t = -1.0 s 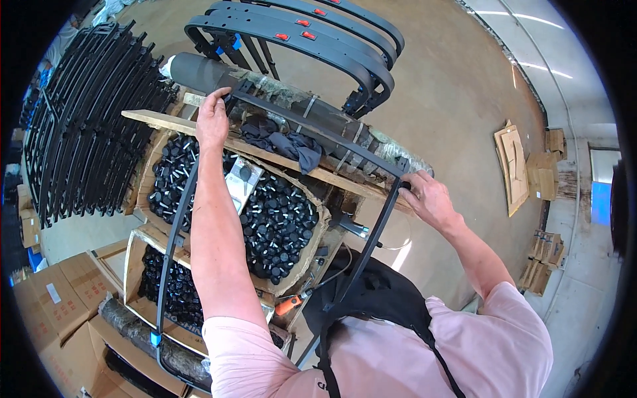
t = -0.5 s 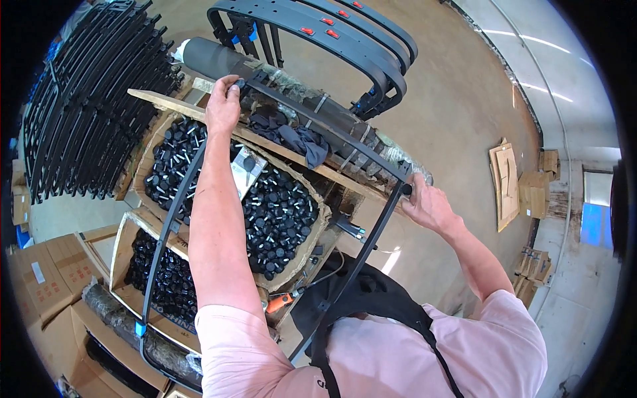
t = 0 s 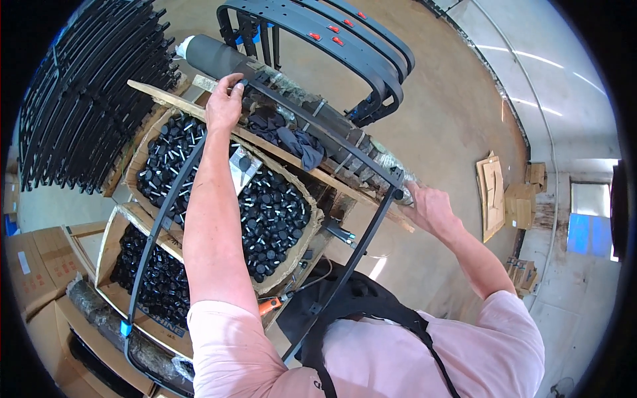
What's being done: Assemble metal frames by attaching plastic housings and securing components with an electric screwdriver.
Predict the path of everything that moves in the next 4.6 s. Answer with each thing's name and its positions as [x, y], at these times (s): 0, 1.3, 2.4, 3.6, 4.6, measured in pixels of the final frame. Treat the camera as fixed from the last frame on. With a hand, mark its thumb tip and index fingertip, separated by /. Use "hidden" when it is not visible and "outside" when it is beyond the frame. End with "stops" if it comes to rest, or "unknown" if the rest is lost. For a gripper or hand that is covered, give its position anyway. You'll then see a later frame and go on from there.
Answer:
black metal frame with blue clips: [326, 129] [326, 129] [326, 129] [319, 131] [318, 148]
left hand: [239, 86]/[241, 77] [247, 89]/[243, 77] [200, 96]/[177, 89] [248, 98]/[237, 90] [209, 300]/[207, 295]
right hand: [404, 209]/[410, 196] [398, 201]/[405, 192] [389, 201]/[402, 195] [386, 198]/[396, 191] [303, 211]/[304, 201]

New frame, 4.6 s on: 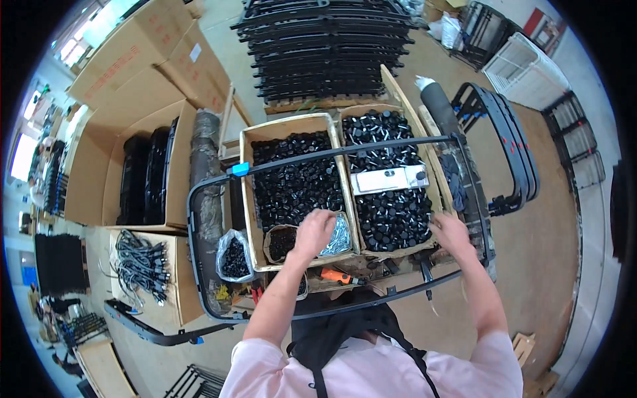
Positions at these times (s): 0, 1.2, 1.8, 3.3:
black round threaded foot: hidden [390, 153] [371, 233] hidden
left hand: [330, 221]/[329, 218] [374, 247]/[370, 238] [369, 246]/[363, 235] [348, 303]/[343, 290]
right hand: [436, 227]/[440, 223] [388, 160]/[390, 154] [371, 224]/[369, 221] [342, 139]/[351, 145]

